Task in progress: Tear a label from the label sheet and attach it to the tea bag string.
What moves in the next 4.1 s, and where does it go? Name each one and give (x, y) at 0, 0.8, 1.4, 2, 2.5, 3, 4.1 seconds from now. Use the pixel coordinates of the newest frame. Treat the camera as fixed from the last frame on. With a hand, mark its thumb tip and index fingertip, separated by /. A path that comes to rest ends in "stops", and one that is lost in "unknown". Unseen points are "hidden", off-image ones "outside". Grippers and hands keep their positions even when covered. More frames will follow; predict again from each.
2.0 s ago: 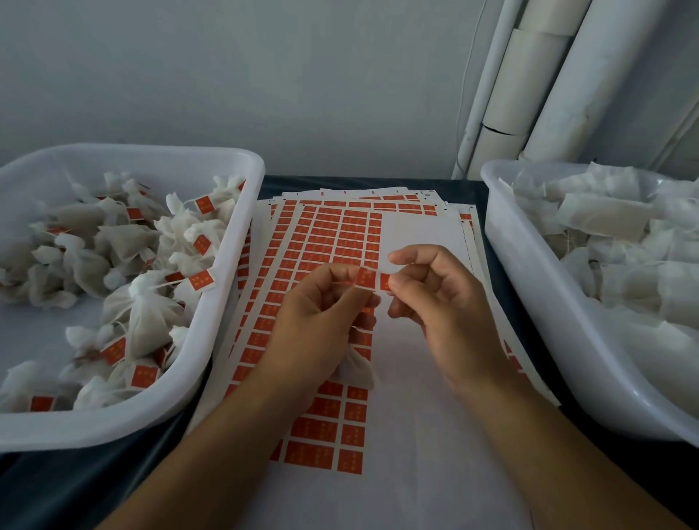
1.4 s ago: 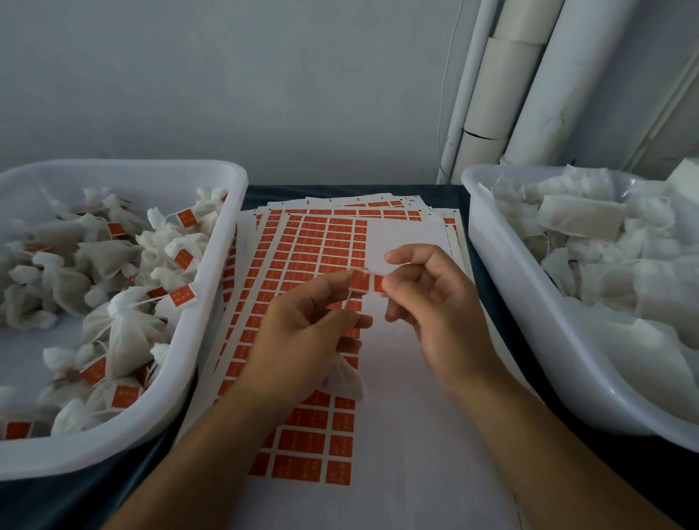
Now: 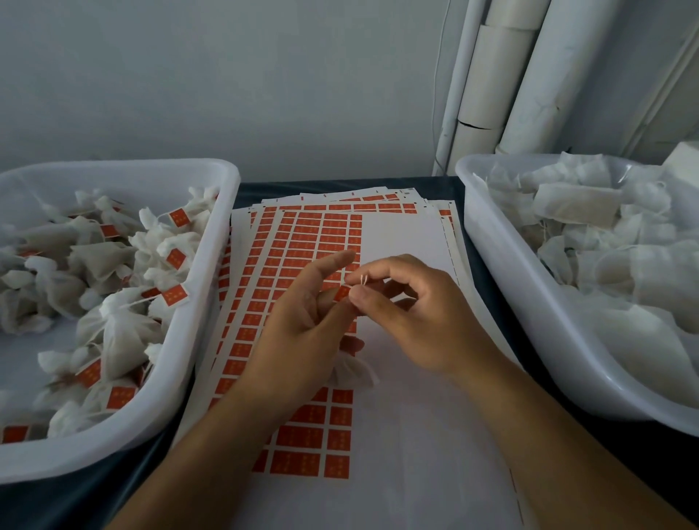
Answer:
white tea bag with string: (352, 370) (354, 371) (357, 372) (340, 324) (329, 316) (322, 312) (322, 310)
red label: (348, 294) (354, 300) (351, 294) (380, 275) (372, 271) (364, 269) (360, 276)
left hand: (360, 290)/(354, 247) (351, 293)/(357, 256) (371, 296)/(355, 249) (379, 314)/(366, 271) (366, 282)/(362, 262) (356, 277)/(351, 273) (357, 279)/(363, 289)
right hand: (354, 285)/(348, 276) (371, 266)/(370, 251) (363, 281)/(362, 282) (388, 259)/(387, 259) (378, 257)/(385, 243) (369, 270)/(378, 248) (371, 273)/(356, 266)

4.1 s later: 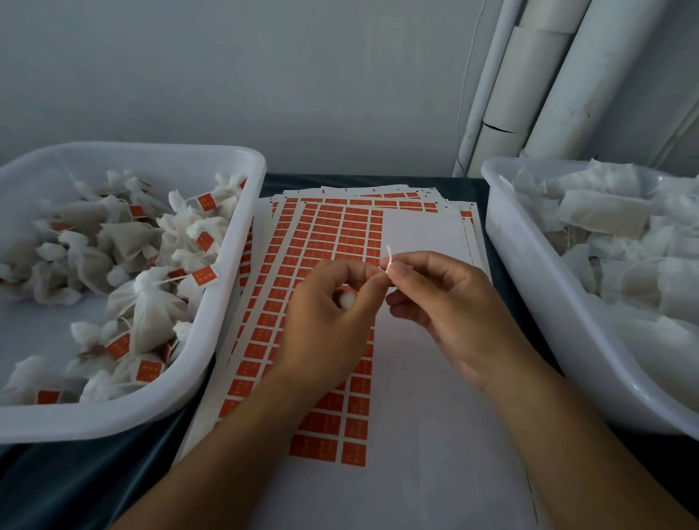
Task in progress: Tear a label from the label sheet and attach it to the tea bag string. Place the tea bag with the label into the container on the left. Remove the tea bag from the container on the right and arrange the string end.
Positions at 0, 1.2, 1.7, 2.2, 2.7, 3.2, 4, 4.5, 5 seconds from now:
white tea bag with string: (346, 301) (238, 262) (81, 284) hidden hidden hidden hidden hidden hidden
white tea bag with string: (606, 213) (606, 213) (606, 213) (606, 213) (598, 203) (587, 202) (457, 31) (353, 270) (367, 291)
left hand: (382, 273)/(388, 283) (384, 288)/(352, 260) unknown
right hand: (398, 268)/(382, 260) (211, 117)/(211, 128) (71, 233)/(75, 240) (330, 136)/(330, 126) (602, 217)/(608, 201) (594, 220)/(595, 199) (462, 16)/(465, 24) (362, 241)/(362, 234) (384, 248)/(384, 245)

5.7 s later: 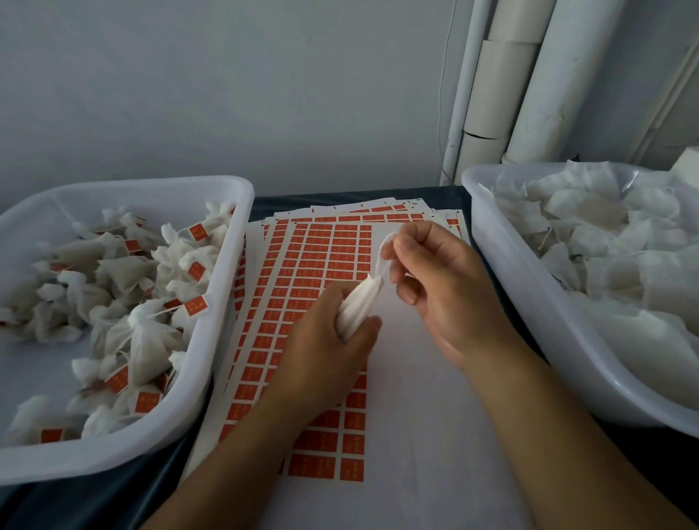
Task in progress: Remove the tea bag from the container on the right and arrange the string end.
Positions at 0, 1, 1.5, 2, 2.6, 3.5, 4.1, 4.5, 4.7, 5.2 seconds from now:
white tea bag with string: (356, 308) (388, 325) (313, 293) (302, 279) (321, 305) (350, 345) (360, 326) (367, 310) (372, 308) (372, 315)
left hand: (381, 315)/(363, 289) (359, 285)/(401, 326) (323, 284)/(363, 287) (326, 291)/(344, 313) (369, 318)/(361, 352) (345, 292)/(375, 322) (317, 270)/(361, 314) (327, 268)/(363, 302) (328, 270)/(366, 303) (357, 297)/(375, 307)
right hand: (396, 240)/(385, 248) (394, 251)/(386, 236) (338, 326)/(325, 323) (374, 273)/(366, 261) (339, 304)/(331, 290) (347, 320)/(346, 307) (341, 327)/(337, 303) (347, 309)/(346, 294) (348, 306)/(347, 290) (359, 300)/(356, 296)

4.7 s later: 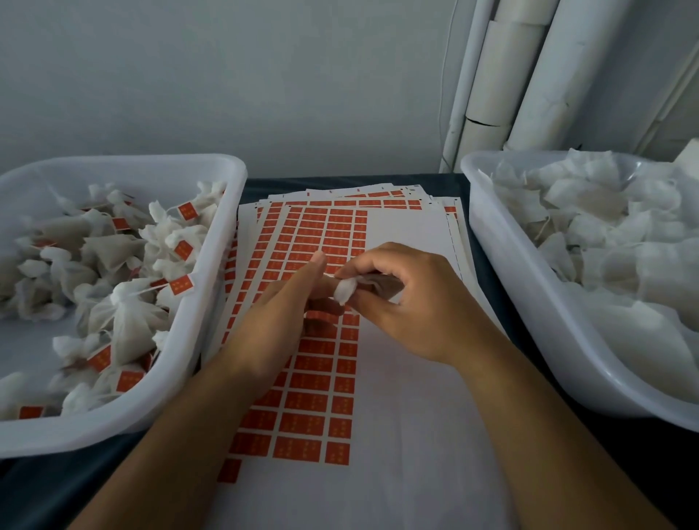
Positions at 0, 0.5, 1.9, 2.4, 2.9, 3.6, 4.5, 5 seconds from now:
white tea bag with string: (360, 290) (365, 295) (358, 286) (358, 299) (366, 306) (373, 309) (347, 314) (352, 320)
left hand: (318, 252)/(357, 288) (348, 280)/(367, 291) (343, 264)/(350, 270) (345, 262)/(352, 274) (344, 278)/(340, 252) (343, 283)/(335, 271) (317, 279)/(320, 295) (306, 271)/(304, 277)
right hand: (338, 290)/(339, 273) (350, 283)/(347, 279) (352, 258)/(343, 259) (362, 269)/(341, 280) (357, 269)/(338, 275) (355, 272)/(344, 285) (333, 294)/(329, 249) (330, 308)/(334, 284)

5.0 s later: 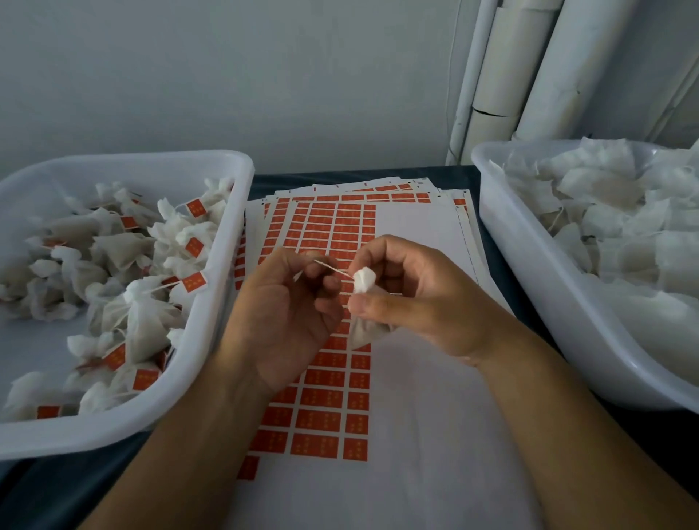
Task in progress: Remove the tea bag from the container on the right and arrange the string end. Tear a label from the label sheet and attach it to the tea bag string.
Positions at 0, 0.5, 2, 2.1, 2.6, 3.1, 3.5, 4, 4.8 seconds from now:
white tea bag with string: (367, 315) (370, 319) (387, 320) stops
sheet of red labels: (372, 315) (372, 315) (363, 330) stops
left hand: (321, 266)/(319, 271) (317, 258)/(316, 264) (349, 515)/(361, 431) (333, 493)/(348, 426) (313, 511)/(324, 435) (314, 513)/(325, 452) outside/(334, 462) outside/(310, 496) outside/(350, 497)
right hand: (347, 303)/(350, 279) (342, 313)/(331, 277) (391, 323)/(405, 265) (391, 337)/(408, 277) (382, 387)/(390, 334) (371, 433)/(375, 386) (399, 415)/(394, 382) (400, 423)/(389, 389) (376, 446)/(371, 412)

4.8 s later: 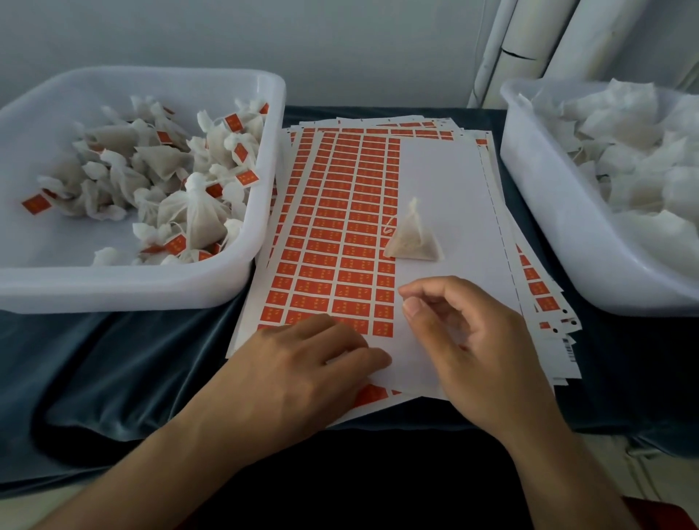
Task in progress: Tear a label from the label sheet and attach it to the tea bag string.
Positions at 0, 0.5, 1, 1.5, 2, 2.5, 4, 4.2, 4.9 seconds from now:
sheet of red labels: (394, 232) (397, 233) (403, 234) (405, 234) (409, 235) (404, 231) stops
red label: hidden (277, 333) (277, 333) (277, 333) (277, 333) hidden (310, 344) (309, 344) (316, 359)
left hand: (370, 382)/(381, 356) (409, 408)/(431, 339) (437, 402)/(449, 351) (443, 391)/(453, 360) (452, 406)/(464, 353) (298, 352)/(308, 312) (351, 331)/(347, 325) (361, 340)/(346, 324) (365, 353)/(345, 353)
right hand: (412, 305)/(403, 291) (427, 297)/(413, 292) (445, 285)/(427, 286) (518, 272)/(506, 272) (542, 260)/(532, 257) (566, 252)/(549, 249) (375, 326)/(355, 313) (377, 326)/(353, 316) (380, 319)/(342, 336)

